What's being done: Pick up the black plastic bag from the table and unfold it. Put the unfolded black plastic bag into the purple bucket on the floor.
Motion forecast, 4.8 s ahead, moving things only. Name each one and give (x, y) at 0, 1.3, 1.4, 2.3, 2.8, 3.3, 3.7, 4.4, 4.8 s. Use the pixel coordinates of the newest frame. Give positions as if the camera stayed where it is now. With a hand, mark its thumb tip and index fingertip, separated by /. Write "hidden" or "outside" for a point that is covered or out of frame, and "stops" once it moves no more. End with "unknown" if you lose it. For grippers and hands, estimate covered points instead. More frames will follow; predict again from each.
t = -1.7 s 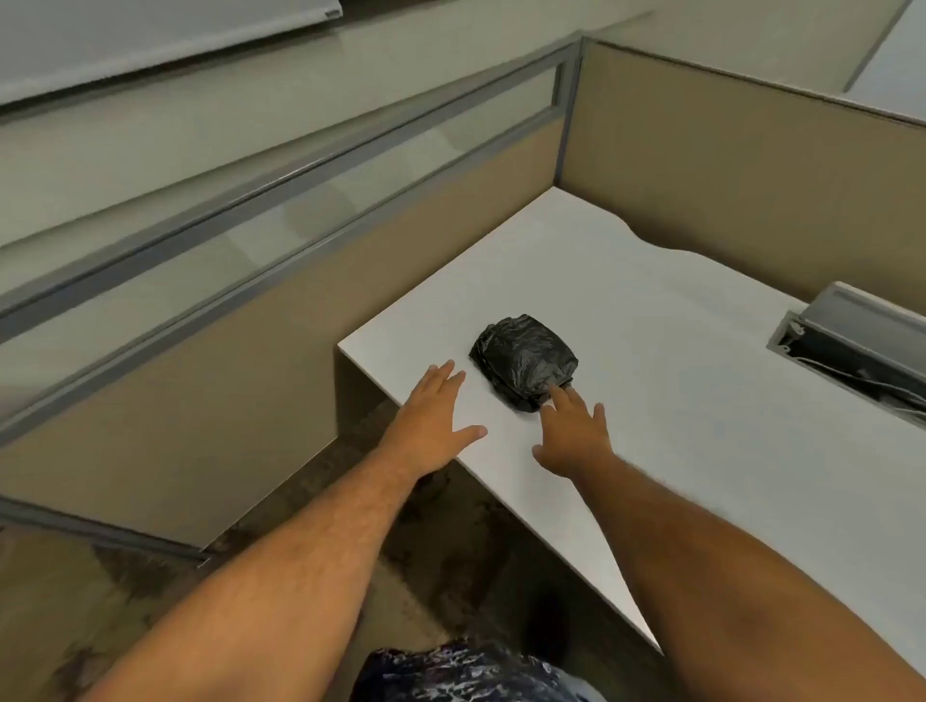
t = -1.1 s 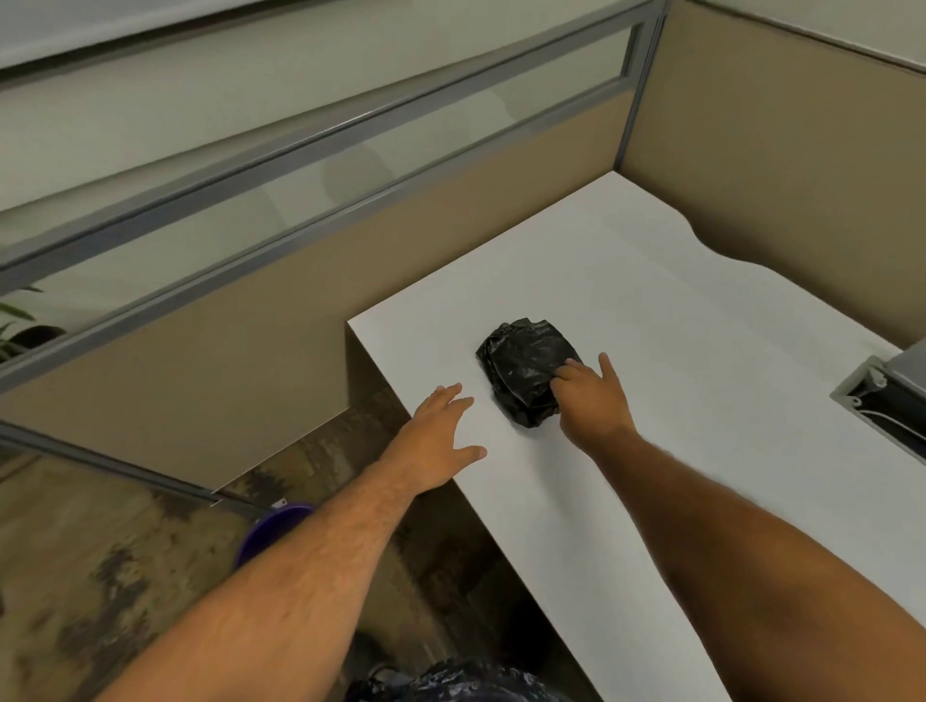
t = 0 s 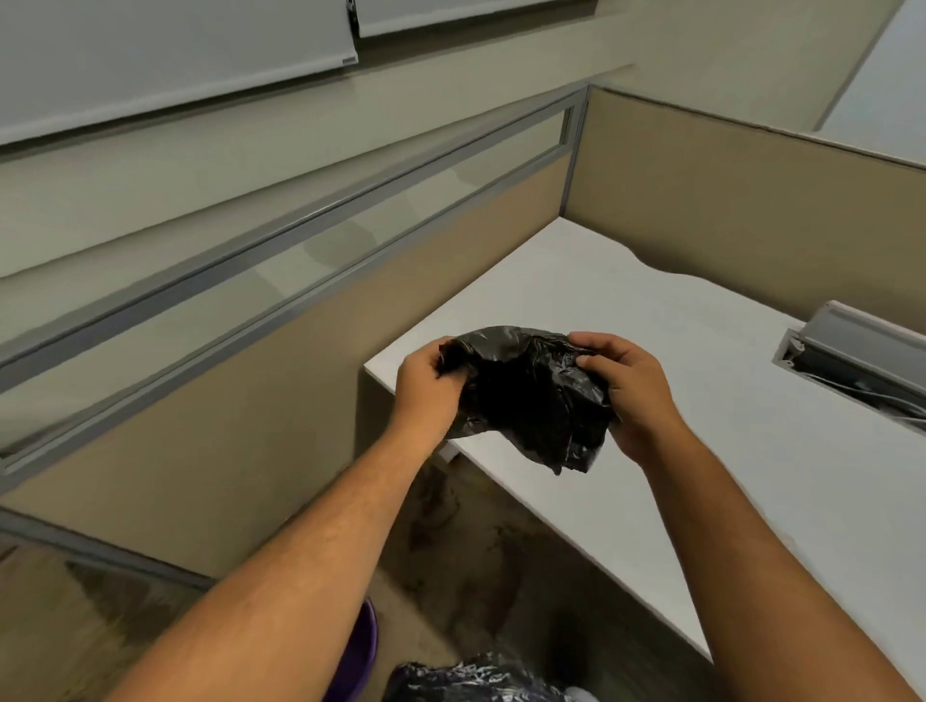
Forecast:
black plastic bag: (527, 394) outside outside outside outside outside outside (267, 672) (320, 621)
left hand: (459, 366)/(480, 354) outside outside (132, 690)/outside (81, 688)/outside outside/(135, 669) outside/(197, 609) (230, 644)/(274, 605) (298, 590)/(317, 560)
right hand: (580, 368)/(569, 348) outside outside outside outside outside outside outside/(349, 691) (384, 647)/(402, 618)

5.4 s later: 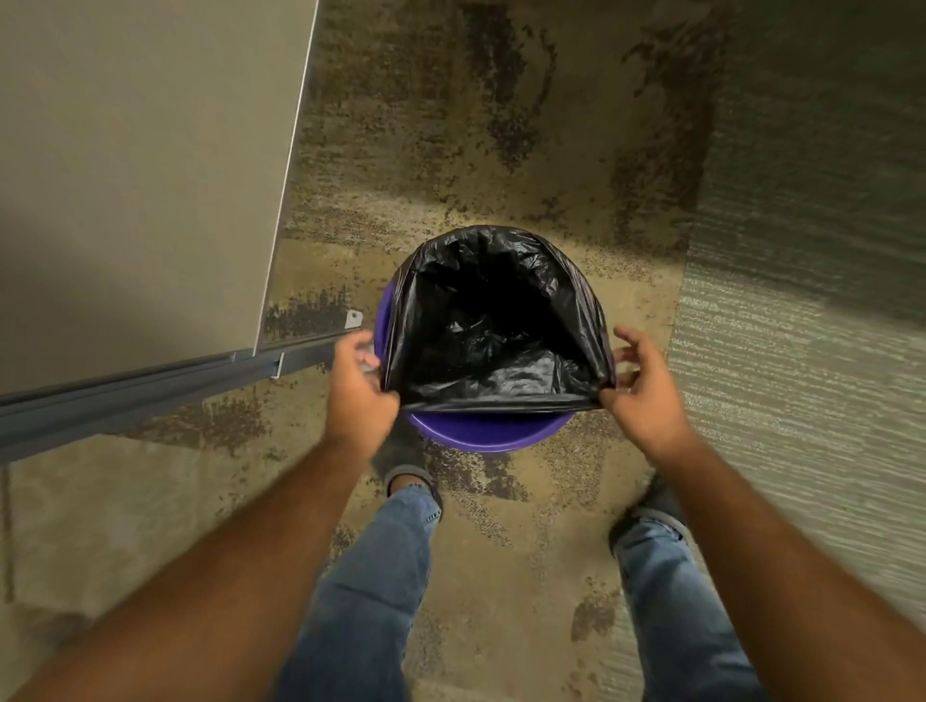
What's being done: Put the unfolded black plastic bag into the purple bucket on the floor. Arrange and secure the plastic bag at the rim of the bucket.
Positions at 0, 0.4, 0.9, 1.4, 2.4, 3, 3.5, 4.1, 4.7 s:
black plastic bag: (498, 321) (484, 348) (499, 337) (491, 343) (462, 324) (461, 341) (456, 340) (479, 347) (499, 365)
left hand: (394, 404)/(376, 353) (393, 426)/(390, 424) (401, 415)/(406, 412) (391, 412)/(401, 408) (389, 417)/(403, 411) (481, 464)/(475, 460) (524, 461)/(522, 460) (556, 479)/(525, 507) (557, 279)/(528, 285)
right hand: (601, 403)/(609, 343) (585, 418)/(583, 409) (579, 428)/(586, 415) (571, 437)/(590, 429) (519, 356)/(533, 352) (562, 336)/(584, 347) (522, 334)/(538, 326) (580, 337)/(580, 341) (606, 314)/(592, 338)

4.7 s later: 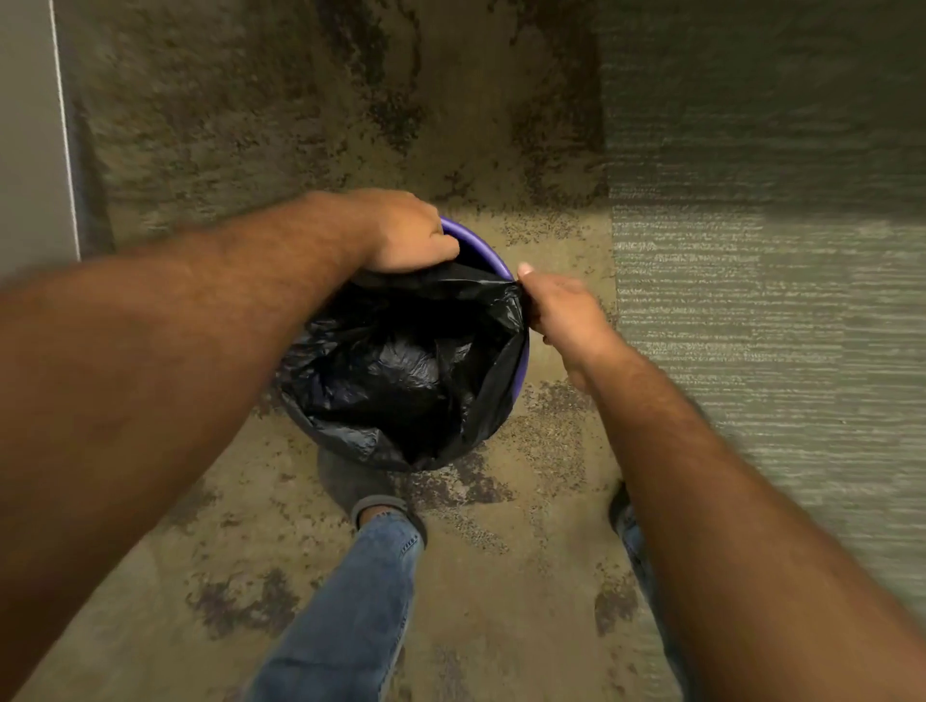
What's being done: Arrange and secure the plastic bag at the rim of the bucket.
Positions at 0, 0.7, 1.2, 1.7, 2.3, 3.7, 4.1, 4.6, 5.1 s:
black plastic bag: (408, 362) (400, 333) (406, 376) (386, 420) (404, 445) (399, 446) (401, 444) (398, 445) (444, 388)
purple bucket: (405, 347) (405, 347) (405, 347) (405, 347) (405, 347) (405, 347) (405, 347) (388, 450) (444, 391)
left hand: (446, 247)/(419, 263) (429, 212)/(438, 210) (389, 235)/(395, 237) (309, 306)/(346, 314) (327, 339)/(337, 344) (279, 414)/(288, 408) (296, 420)/(307, 422) (283, 501)/(290, 484) (341, 432)/(318, 406)
right hand: (513, 274)/(503, 304) (491, 287)/(491, 286) (474, 281)/(478, 281) (415, 293)/(413, 298) (480, 345)/(474, 356) (451, 322)/(444, 339) (459, 331)/(453, 364) (504, 475)/(516, 435) (564, 443)/(568, 395)

